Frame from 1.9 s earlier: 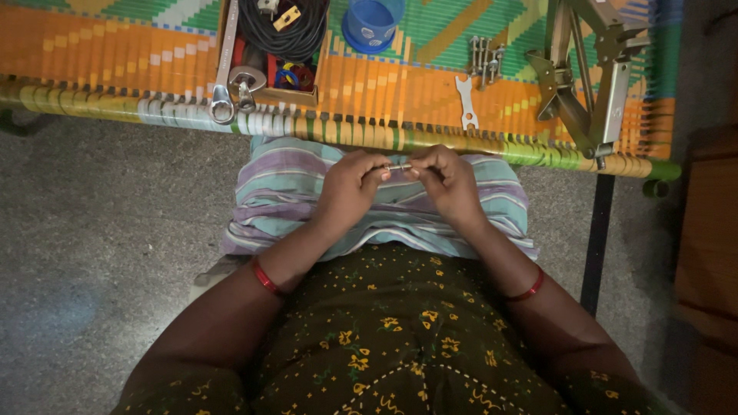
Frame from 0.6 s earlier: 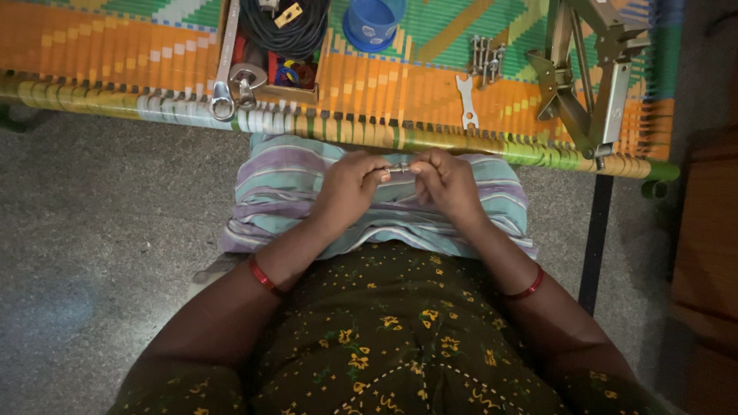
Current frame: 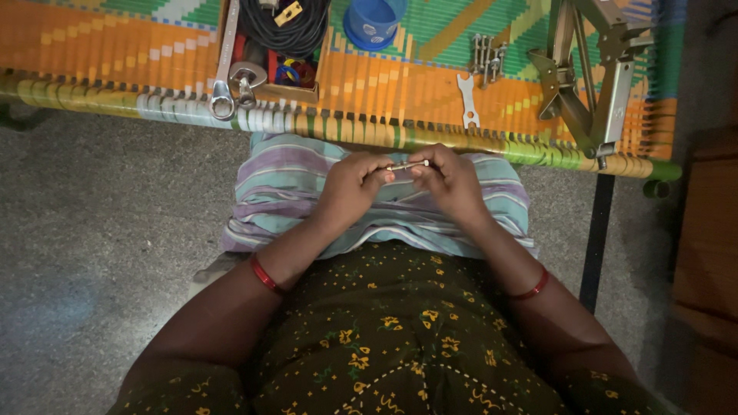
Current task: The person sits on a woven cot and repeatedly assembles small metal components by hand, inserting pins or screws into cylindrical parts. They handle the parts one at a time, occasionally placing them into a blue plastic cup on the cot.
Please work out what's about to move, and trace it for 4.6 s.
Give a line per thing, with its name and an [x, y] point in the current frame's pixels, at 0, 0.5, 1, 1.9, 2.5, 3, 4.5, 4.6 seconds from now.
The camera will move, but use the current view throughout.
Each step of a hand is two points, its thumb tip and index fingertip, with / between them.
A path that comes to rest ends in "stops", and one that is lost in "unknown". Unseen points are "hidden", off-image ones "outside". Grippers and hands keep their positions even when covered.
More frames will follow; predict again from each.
left hand: [392, 175]/[389, 161] [390, 176]/[388, 171] [388, 176]/[390, 180] [385, 175]/[390, 180] [384, 175]/[392, 181] [385, 173]/[393, 183] [388, 183]/[385, 178] [386, 181]/[387, 180]

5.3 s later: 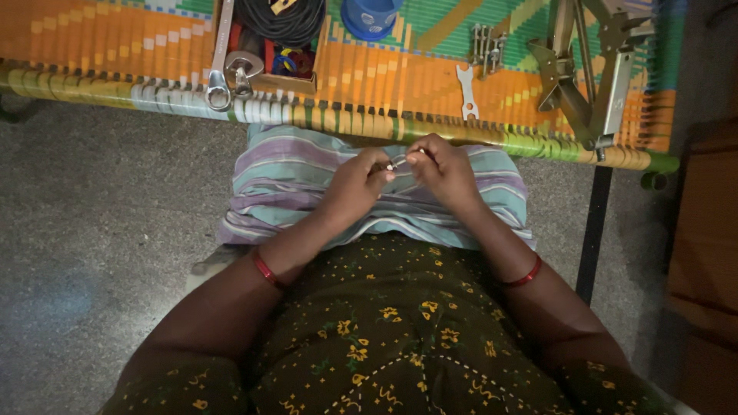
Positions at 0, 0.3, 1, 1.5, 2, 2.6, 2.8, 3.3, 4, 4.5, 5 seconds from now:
left hand: [391, 174]/[387, 169] [393, 176]/[386, 173] [397, 181]/[393, 185] [394, 179]/[393, 181] [392, 178]/[399, 184] [395, 182]/[397, 184] [392, 181]/[394, 181] [397, 179]/[393, 178] [391, 179]/[389, 161] [379, 176]/[378, 158] [380, 166]/[388, 155]
right hand: [411, 154]/[413, 156] [412, 157]/[411, 157] [407, 153]/[424, 161] [416, 160]/[402, 140] [417, 161]/[404, 148] [409, 159]/[418, 160] [412, 155]/[427, 161] [409, 171]/[409, 156] [408, 173]/[401, 161] [403, 174]/[399, 168] [405, 167]/[391, 166]

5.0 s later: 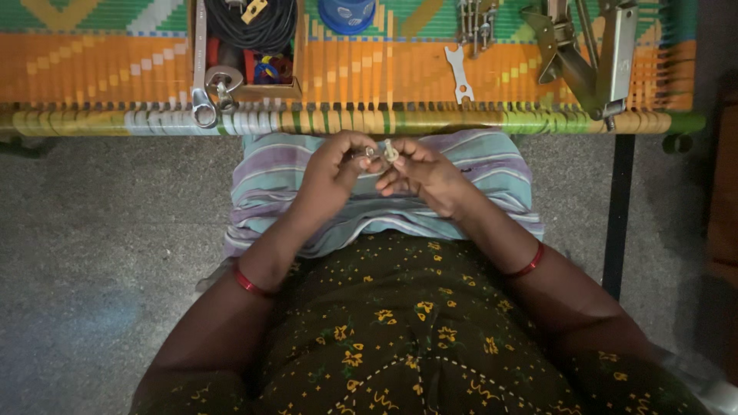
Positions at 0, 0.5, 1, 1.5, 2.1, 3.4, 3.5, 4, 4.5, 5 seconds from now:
left hand: [367, 159]/[373, 147] [369, 161]/[371, 146] [369, 161]/[370, 151] [371, 163]/[369, 148] [372, 163]/[371, 150] [371, 163]/[370, 156] [371, 162]/[369, 157] [369, 160]/[367, 167] [366, 157]/[369, 159] [371, 156]/[383, 164]
right hand: [395, 156]/[381, 156] [407, 149]/[402, 142] [405, 150]/[401, 142] [403, 151]/[401, 141] [406, 152]/[401, 143] [402, 155]/[406, 141] [403, 158]/[407, 143] [403, 151]/[410, 144] [399, 126]/[408, 149] [399, 122]/[385, 130]

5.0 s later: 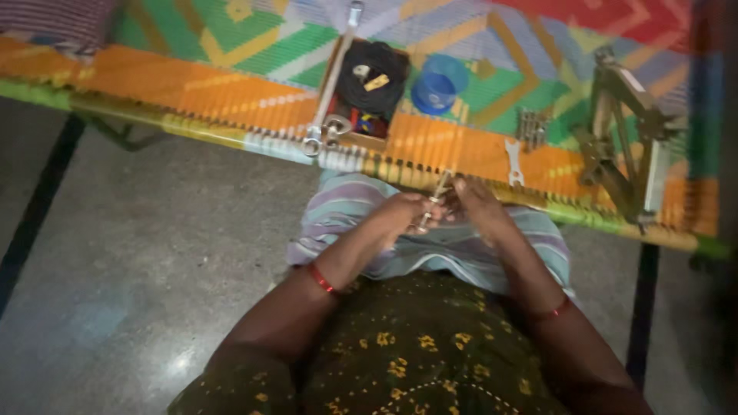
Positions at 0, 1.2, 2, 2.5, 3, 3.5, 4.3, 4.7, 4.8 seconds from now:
metal bolt with nut: [436, 196] [429, 203] [428, 179] [433, 198] [434, 182] [424, 176] [434, 177] [434, 181] [435, 184]
left hand: [428, 204]/[436, 212] [421, 209]/[428, 220] [421, 188]/[427, 187] [426, 201]/[435, 205] [427, 191]/[438, 194] [421, 190]/[424, 183] [440, 196]/[437, 186] [432, 179]/[432, 161] [425, 174]/[426, 159]
right hand: [457, 178]/[442, 186] [435, 191]/[428, 188] [440, 184]/[429, 168] [443, 174]/[434, 173] [452, 173]/[433, 160] [428, 199]/[425, 178] [432, 202]/[437, 188] [439, 204]/[441, 192] [440, 205]/[441, 189]

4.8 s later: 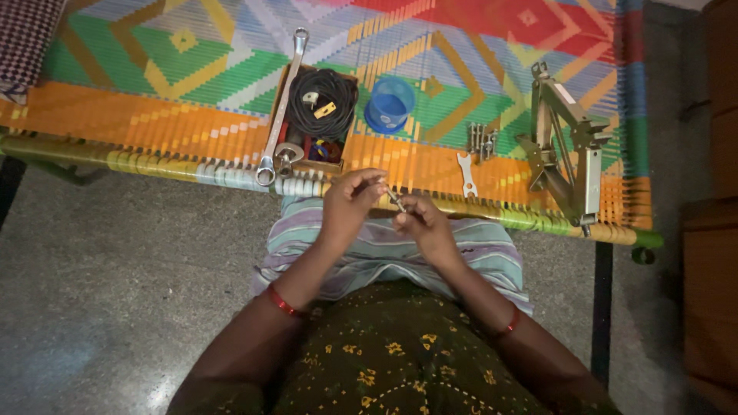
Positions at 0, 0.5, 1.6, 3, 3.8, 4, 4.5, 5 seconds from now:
metal bolt with nut: [393, 197] [405, 199] [422, 198] [411, 199] stops
left hand: [382, 189]/[382, 174] [387, 197]/[385, 194] [395, 204]/[403, 216] [390, 203]/[398, 193] [391, 205]/[396, 210] [393, 198]/[390, 216] [396, 203]/[396, 205] [394, 201]/[394, 201]
right hand: [401, 217]/[401, 202] [413, 207]/[412, 199] [424, 202]/[423, 191] [425, 198]/[423, 203] [418, 203]/[418, 195] stops

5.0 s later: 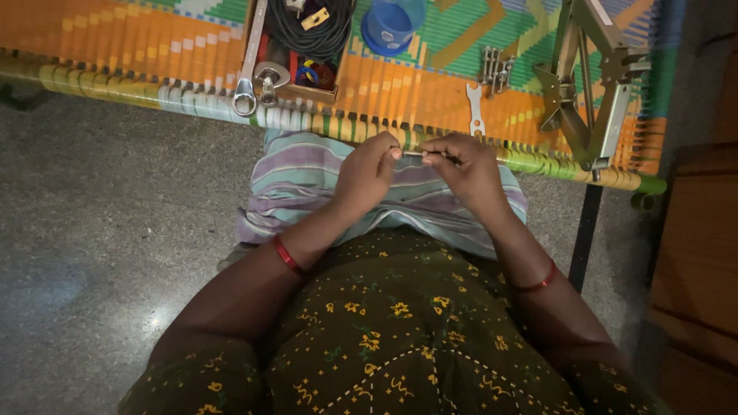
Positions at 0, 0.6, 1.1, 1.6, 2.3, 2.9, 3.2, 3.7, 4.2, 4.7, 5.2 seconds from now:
metal bolt with nut: [417, 153] [425, 154] [425, 152] [425, 159] [426, 157] [428, 157] [429, 155] [426, 163] [423, 164] [429, 165] [431, 168]
left hand: [395, 152]/[394, 151] [399, 153]/[396, 156] [400, 153]/[396, 155] [402, 156]/[397, 172] [398, 155]/[398, 170] [401, 154]/[400, 169] [402, 153]/[398, 172] [404, 158]/[398, 173] [406, 158]/[398, 171] [406, 159]/[397, 169] [405, 160]/[401, 161]
right hand: [426, 159]/[424, 148] [425, 160]/[432, 149] [426, 158]/[429, 144] [428, 166]/[426, 148] [430, 164]/[430, 142] [427, 166]/[431, 150] [433, 160]/[434, 147] [427, 171]/[430, 154] [427, 171]/[435, 163] [430, 175]/[432, 159] [427, 181]/[433, 163]

